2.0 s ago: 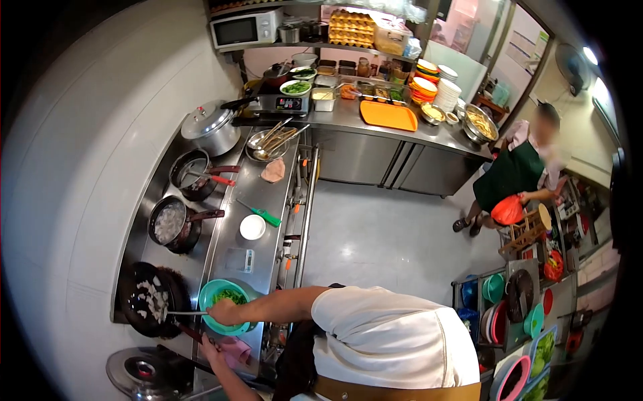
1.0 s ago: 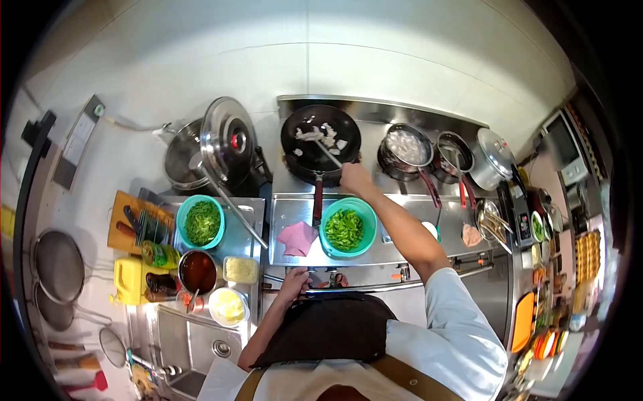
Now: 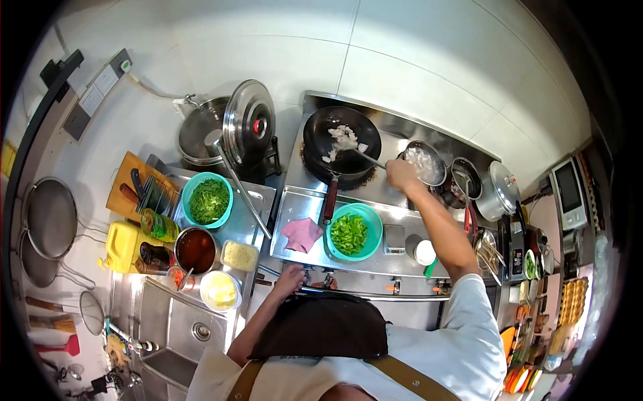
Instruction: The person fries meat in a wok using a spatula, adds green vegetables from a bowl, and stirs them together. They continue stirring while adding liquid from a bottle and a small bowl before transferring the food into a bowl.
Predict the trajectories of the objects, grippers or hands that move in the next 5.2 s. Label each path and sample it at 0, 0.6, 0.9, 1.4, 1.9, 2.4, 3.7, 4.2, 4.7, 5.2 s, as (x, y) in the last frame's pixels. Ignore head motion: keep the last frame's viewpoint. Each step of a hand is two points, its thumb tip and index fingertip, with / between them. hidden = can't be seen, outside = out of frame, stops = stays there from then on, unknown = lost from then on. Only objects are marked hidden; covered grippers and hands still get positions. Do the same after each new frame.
metal spatula: (366, 156) (379, 145) (356, 139) (368, 162) (361, 128) (376, 159) (375, 168) (356, 137) (378, 167) (374, 147)
meat slices: (344, 140) (337, 139) (325, 139) (326, 153) (332, 135) (344, 154) (342, 153) (339, 135) (346, 150) (339, 141)
right hand: (393, 175)/(394, 171) (406, 147)/(408, 152) (385, 152)/(385, 149) (404, 156)/(404, 162) (382, 149)/(384, 145) (402, 177)/(401, 174) (403, 183)/(400, 180) (368, 163)/(370, 161) (403, 181)/(403, 178) (386, 172)/(387, 169)

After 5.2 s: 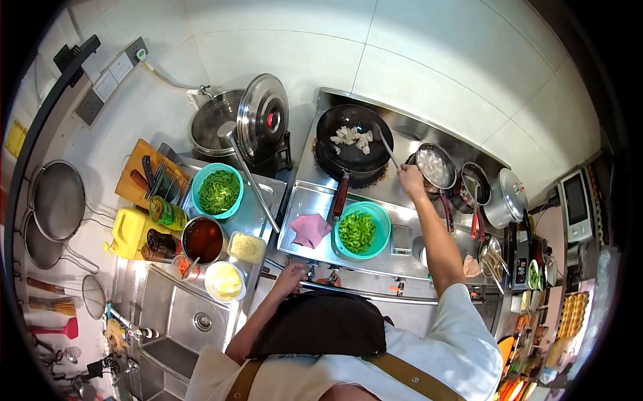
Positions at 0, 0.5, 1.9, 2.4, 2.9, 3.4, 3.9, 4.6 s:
metal spatula: (387, 146) (373, 159) (371, 156) (374, 161) (366, 148) (368, 172) (366, 161) (379, 186)
meat slices: (353, 138) (347, 141) (346, 155) (341, 143) (345, 140) (340, 151) (341, 144) (380, 158)
left hand: (304, 272)/(303, 267) (304, 271)/(305, 267) (300, 270)/(300, 266) (304, 265)/(305, 260) (303, 271)/(304, 266) (289, 270)/(291, 267) (153, 271)/(156, 270) (236, 184)/(209, 173)
right hand: (398, 172)/(398, 169) (389, 181)/(388, 172) (400, 171)/(398, 164) (402, 179)/(401, 174) (382, 168)/(384, 163) (390, 189)/(391, 182) (385, 186)/(386, 178) (377, 220)/(377, 218)

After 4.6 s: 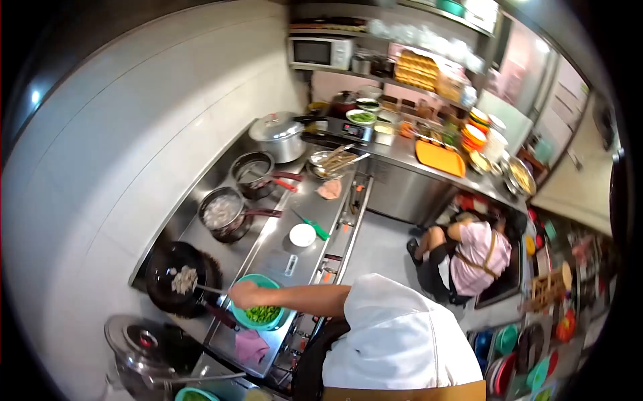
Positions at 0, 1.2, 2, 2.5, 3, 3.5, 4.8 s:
metal spatula: (209, 289) hidden (222, 292) (182, 280) (183, 276) (202, 279) (199, 280)
brown sauce squeeze bottle: hidden hidden hidden outside outside outside (183, 346)
meat slices: (184, 280) hidden (191, 284) (162, 276) (168, 276) (178, 283) (173, 286)

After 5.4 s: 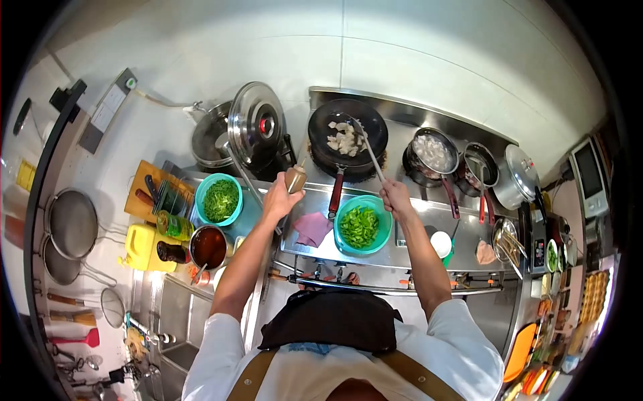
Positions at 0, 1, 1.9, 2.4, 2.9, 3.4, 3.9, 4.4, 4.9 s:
metal spatula: (371, 152) (395, 169) (374, 143) (358, 143) (372, 155) (380, 156) (383, 143) (403, 162) (412, 167)
teal plastic bowl: (363, 225) (363, 225) (363, 225) (363, 225) (363, 225) (364, 227) (359, 221) (335, 117) (341, 92)
brown sauce squeeze bottle: (293, 180) (315, 161) (136, 280) (165, 269) (171, 267) stops
meat slices: (346, 139) (349, 138) (337, 134) (329, 143) (337, 141) (356, 141) (361, 140) (376, 148) (367, 141)
sliced green peppers: (359, 228) (359, 228) (359, 228) (359, 228) (359, 228) (361, 230) (358, 223) (331, 121) (384, 146)
left hand: (303, 191)/(287, 174) (322, 173)/(305, 159) (141, 272)/(126, 280) (168, 261)/(154, 263) (260, 248)/(257, 242) (349, 244)/(348, 242) (334, 246)/(336, 240) (315, 134)/(308, 106) (318, 111)/(318, 83)
right hand: (385, 181)/(381, 187) (415, 188)/(418, 190) (390, 142)/(393, 143) (386, 159)/(383, 154) (396, 179)/(395, 174) (403, 186)/(398, 177) (399, 174)/(397, 170) (413, 200)/(411, 189) (428, 202)/(424, 195)

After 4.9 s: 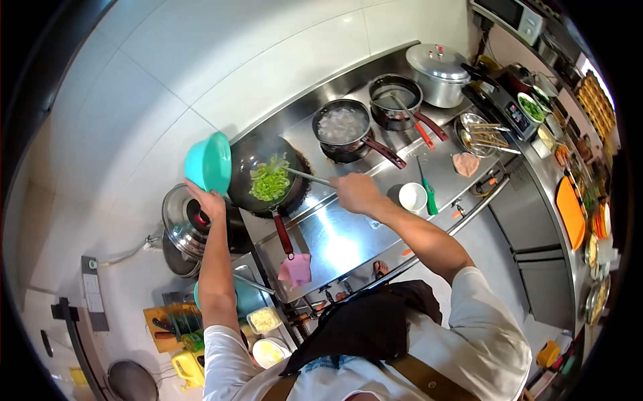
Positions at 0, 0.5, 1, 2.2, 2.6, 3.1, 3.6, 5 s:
metal spatula: (305, 175) (281, 185) (278, 185) (253, 193) (276, 193) (277, 207) (277, 205) (284, 177)
black wok with red handle: (263, 173) (263, 173) (263, 173) (259, 175) (255, 176) (252, 193) (255, 182) (256, 178)
teal plastic bowl: (209, 164) (214, 242) (295, 283) (326, 254) stops
meat slices: (257, 186) (247, 186) (237, 186) hidden hidden hidden (244, 201) (237, 177)
sliced green peppers: (269, 180) (251, 180) (244, 192) (242, 202) (246, 196) (236, 209) (243, 205) (239, 191)
left hand: (210, 191)/(188, 176) (232, 265)/(216, 264) (304, 307)/(298, 299) (284, 232)/(289, 236) (277, 222)/(275, 230) (272, 243)/(269, 250) (284, 235)/(283, 240) (284, 268)/(285, 264)
right hand: (345, 193)/(339, 187) (311, 199)/(310, 196) (311, 187)/(311, 185) (283, 193)/(281, 188) (309, 194)/(308, 190) (314, 202)/(312, 198) (309, 203)/(308, 199) (301, 183)/(300, 188)

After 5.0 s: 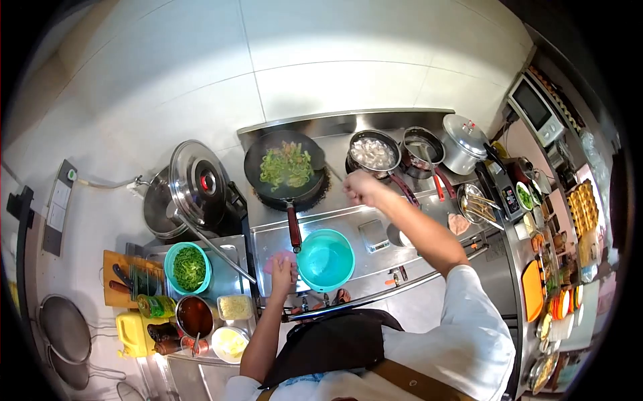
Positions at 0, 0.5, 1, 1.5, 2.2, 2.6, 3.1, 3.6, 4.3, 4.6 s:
metal spatula: (334, 172) (311, 168) (286, 163) (319, 191) (315, 189) (296, 174) (294, 183) (307, 178) (301, 184) (293, 194)
long steel ladle: (212, 246) (212, 246) (212, 246) (212, 246) (212, 246) (212, 246) (212, 246) (206, 247) (204, 244) (198, 243)
meat slices: (289, 153) (268, 163) (271, 167) (280, 176) (269, 162) (276, 165) (278, 165) (273, 159) (276, 157) (270, 159)
sliced green peppers: (285, 167) (277, 178) (278, 177) (278, 184) (276, 175) (279, 172) (279, 174) (274, 175) stops
left hand: (287, 259)/(286, 256) (281, 286)/(276, 279) (293, 291)/(288, 285) (283, 296)/(278, 290) (284, 293)/(281, 288) (283, 288)/(280, 283) (277, 282)/(275, 277) (251, 274)/(248, 271) (244, 271)/(225, 266) (226, 258)/(224, 258)
right hand: (345, 184)/(345, 187) (339, 171)/(341, 172) (304, 177)/(307, 179) (355, 199)/(349, 198) (345, 205)/(341, 198) (322, 201)/(318, 193) (321, 208)/(317, 199) (330, 202)/(330, 195) (322, 209)/(319, 202) (316, 219)/(312, 219)

